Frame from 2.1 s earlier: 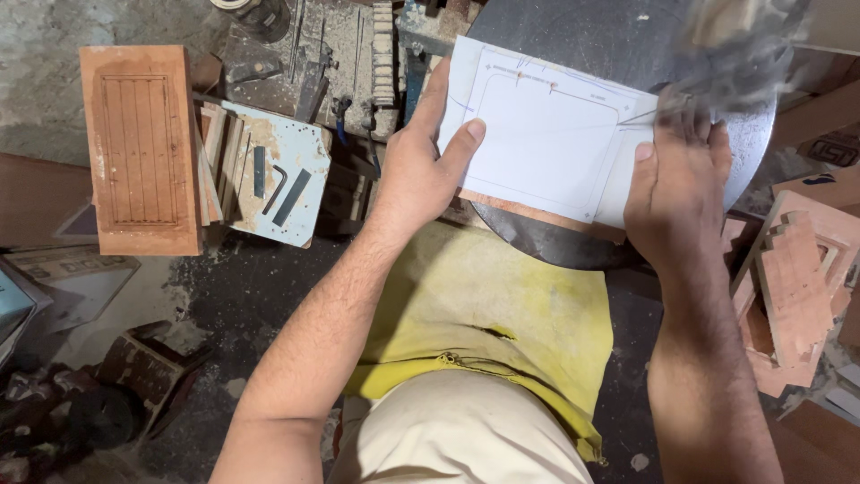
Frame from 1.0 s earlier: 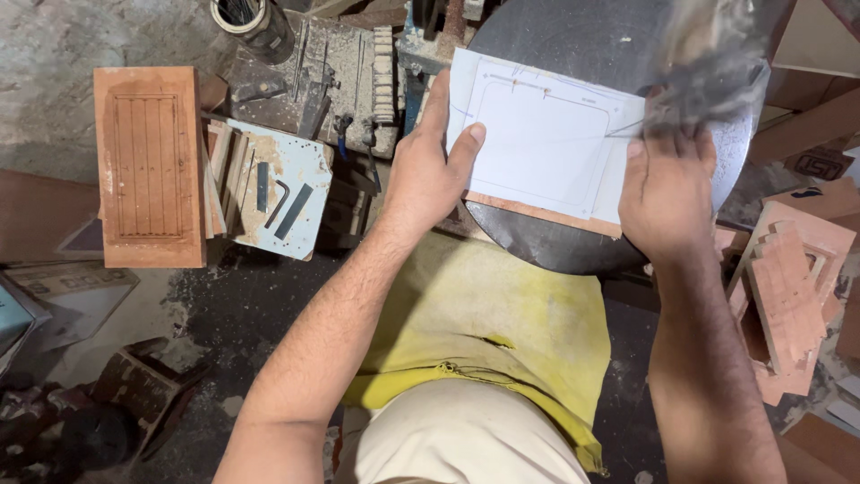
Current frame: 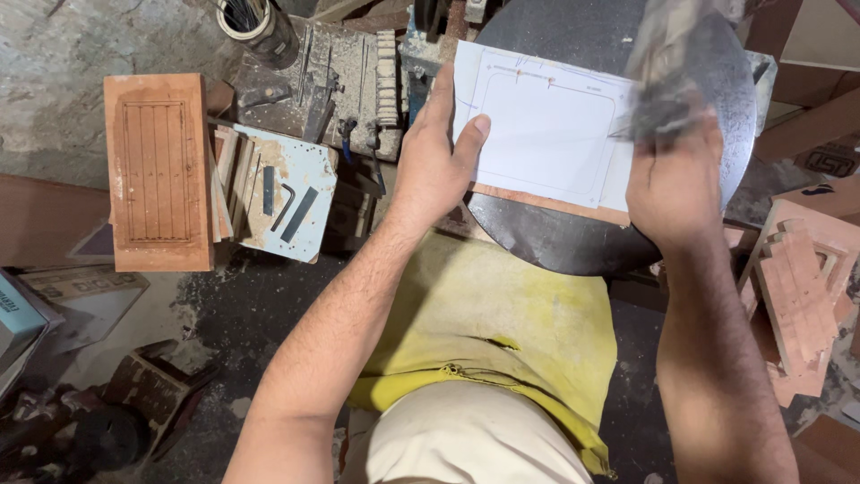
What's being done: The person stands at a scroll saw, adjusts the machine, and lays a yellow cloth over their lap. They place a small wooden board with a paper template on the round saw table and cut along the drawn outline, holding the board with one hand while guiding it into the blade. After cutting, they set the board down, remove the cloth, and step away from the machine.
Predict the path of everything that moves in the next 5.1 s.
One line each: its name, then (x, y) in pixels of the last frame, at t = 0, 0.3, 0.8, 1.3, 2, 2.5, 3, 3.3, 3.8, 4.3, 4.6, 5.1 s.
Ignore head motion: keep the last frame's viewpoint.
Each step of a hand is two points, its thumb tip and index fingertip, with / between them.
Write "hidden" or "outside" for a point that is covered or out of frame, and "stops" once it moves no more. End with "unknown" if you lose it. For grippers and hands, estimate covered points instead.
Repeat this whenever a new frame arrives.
wooden board with white paper template: (543, 133) (544, 128) (547, 121) (549, 115) (550, 104) (551, 99) (553, 92) (554, 86) (556, 81) (554, 83) (551, 78) (554, 87)
left hand: (480, 125)/(441, 68) (482, 117)/(445, 58) (484, 111)/(447, 49) (485, 104)/(447, 47) (487, 96)/(447, 36) (491, 84)/(450, 22) (491, 81)/(452, 18) (488, 86)/(450, 26) (517, 78)/(523, 8) (586, 82)/(617, 49) (591, 84)/(622, 49) (583, 81)/(612, 44)
right hand: (645, 131)/(655, 90) (651, 140)/(675, 84) (651, 126)/(644, 102) (656, 119)/(686, 62) (654, 110)/(657, 73) (649, 118)/(663, 64) (654, 91)/(661, 66) (658, 85)/(667, 62) (676, 72)/(656, 73) (696, 76)/(694, 53) (631, 164)/(642, 133) (629, 158)/(635, 132)

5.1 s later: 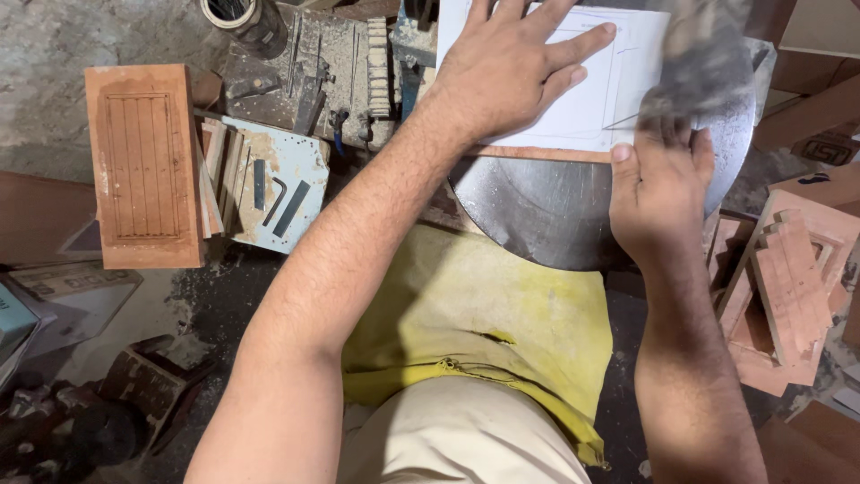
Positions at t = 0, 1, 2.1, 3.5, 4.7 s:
wooden board with white paper template: (548, 77) (525, 103) (525, 133) (534, 158) (539, 154)
left hand: (578, 71)/(607, 32) (556, 88)/(569, 36) (529, 127)/(523, 62) (547, 160)/(555, 95) (558, 140)/(572, 85)
right hand: (624, 150)/(631, 123) (600, 156)/(640, 116) (594, 163)/(626, 114) (614, 152)/(622, 103) (621, 139)/(633, 77)

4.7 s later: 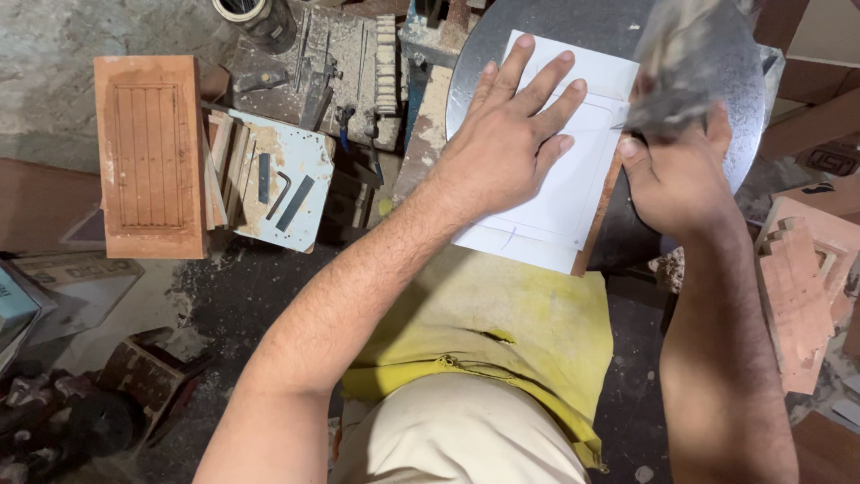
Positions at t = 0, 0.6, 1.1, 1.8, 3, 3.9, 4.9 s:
wooden board with white paper template: (546, 153) (552, 145) (553, 140) (554, 133) (562, 121) (564, 113) (562, 106)
left hand: (565, 140)/(581, 86) (571, 135)/(583, 81) (573, 125)/(585, 75) (575, 120)/(587, 66) (579, 107)/(592, 51) (579, 100)/(594, 45) (585, 87)/(599, 32)
right hand: (628, 141)/(642, 79) (633, 143)/(640, 97) (633, 133)/(648, 79) (639, 128)/(648, 69) (642, 118)/(646, 78) (632, 142)/(636, 92) (597, 232)/(639, 103)

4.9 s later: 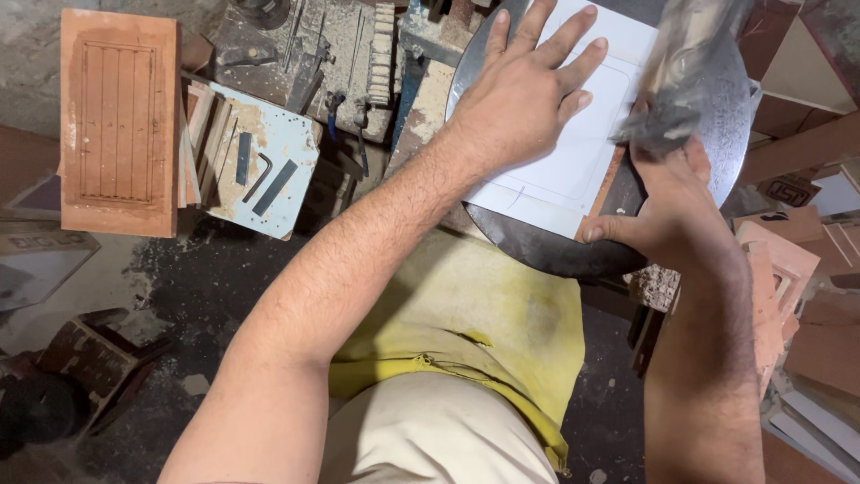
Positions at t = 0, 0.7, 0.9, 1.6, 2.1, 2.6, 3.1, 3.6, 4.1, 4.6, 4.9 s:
wooden board with white paper template: (559, 113) (565, 106) (564, 102) (566, 97) (569, 91) (570, 87) (571, 80) (573, 75) stops
left hand: (584, 96)/(601, 44) (585, 90)/(601, 39) (586, 87)/(603, 35) (592, 77)/(606, 27) (596, 71)/(609, 18) (594, 68)/(609, 17) (597, 60)/(614, 9) (598, 54)/(613, 1) stops
right hand: (582, 240)/(632, 118) (587, 233)/(628, 108) (587, 230)/(632, 109) (590, 224)/(626, 110) (593, 222)/(635, 107) (598, 218)/(642, 98) (598, 210)/(641, 99) (603, 207)/(637, 107) (604, 195)/(660, 85) (599, 189)/(625, 108) (605, 194)/(618, 151)

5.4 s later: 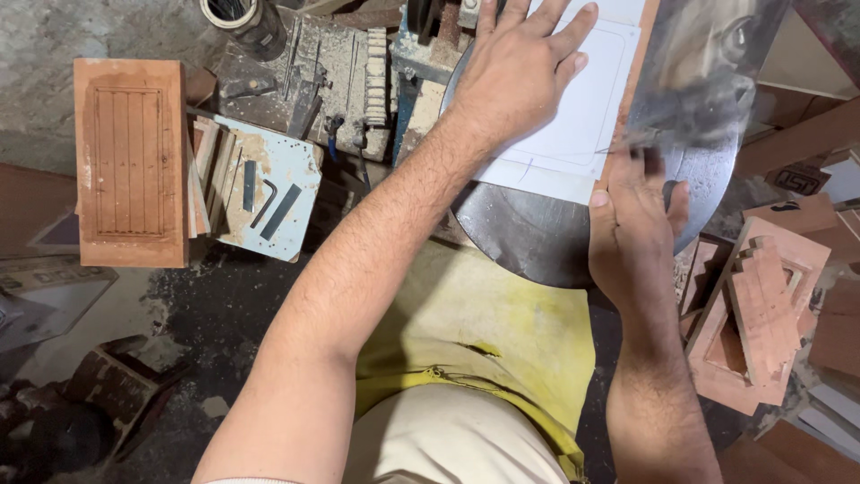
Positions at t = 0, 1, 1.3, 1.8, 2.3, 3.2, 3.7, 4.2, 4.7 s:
wooden board with white paper template: (558, 81) (552, 82) (547, 86) (531, 95) (520, 114) (510, 139) (511, 156) stops
left hand: (579, 57)/(588, 10) (568, 65)/(587, 9) (577, 86)/(614, 46) (563, 91)/(596, 57) (546, 98)/(573, 58) (526, 126)/(532, 74) (512, 151)/(516, 98) (511, 166)/(516, 114) (511, 156)/(516, 106)
right hand: (606, 199)/(608, 153) (610, 191)/(609, 154) (612, 186)/(611, 149) (618, 180)/(617, 145) (625, 171)/(619, 138) (630, 156)/(621, 134) (634, 153)/(632, 115) (634, 154)/(648, 113) (638, 134)/(671, 80)

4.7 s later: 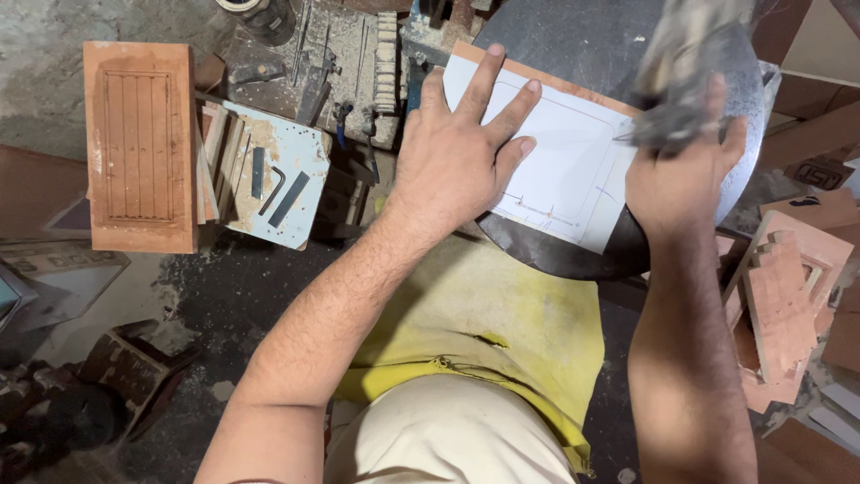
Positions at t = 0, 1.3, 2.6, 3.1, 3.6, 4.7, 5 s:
wooden board with white paper template: (529, 147) (531, 156) (536, 142) (537, 139) (538, 134) (543, 123) (544, 121)
left hand: (525, 143)/(531, 91) (530, 153)/(529, 100) (532, 139)/(536, 85) (535, 135)/(534, 83) (535, 132)/(536, 78) (539, 118)/(540, 61) (540, 114)/(541, 57)
right hand: (657, 122)/(694, 65) (656, 131)/(693, 75) (663, 120)/(703, 58) (669, 107)/(697, 78) (711, 84)/(729, 62) (703, 56)/(694, 52) (707, 58)/(695, 66)

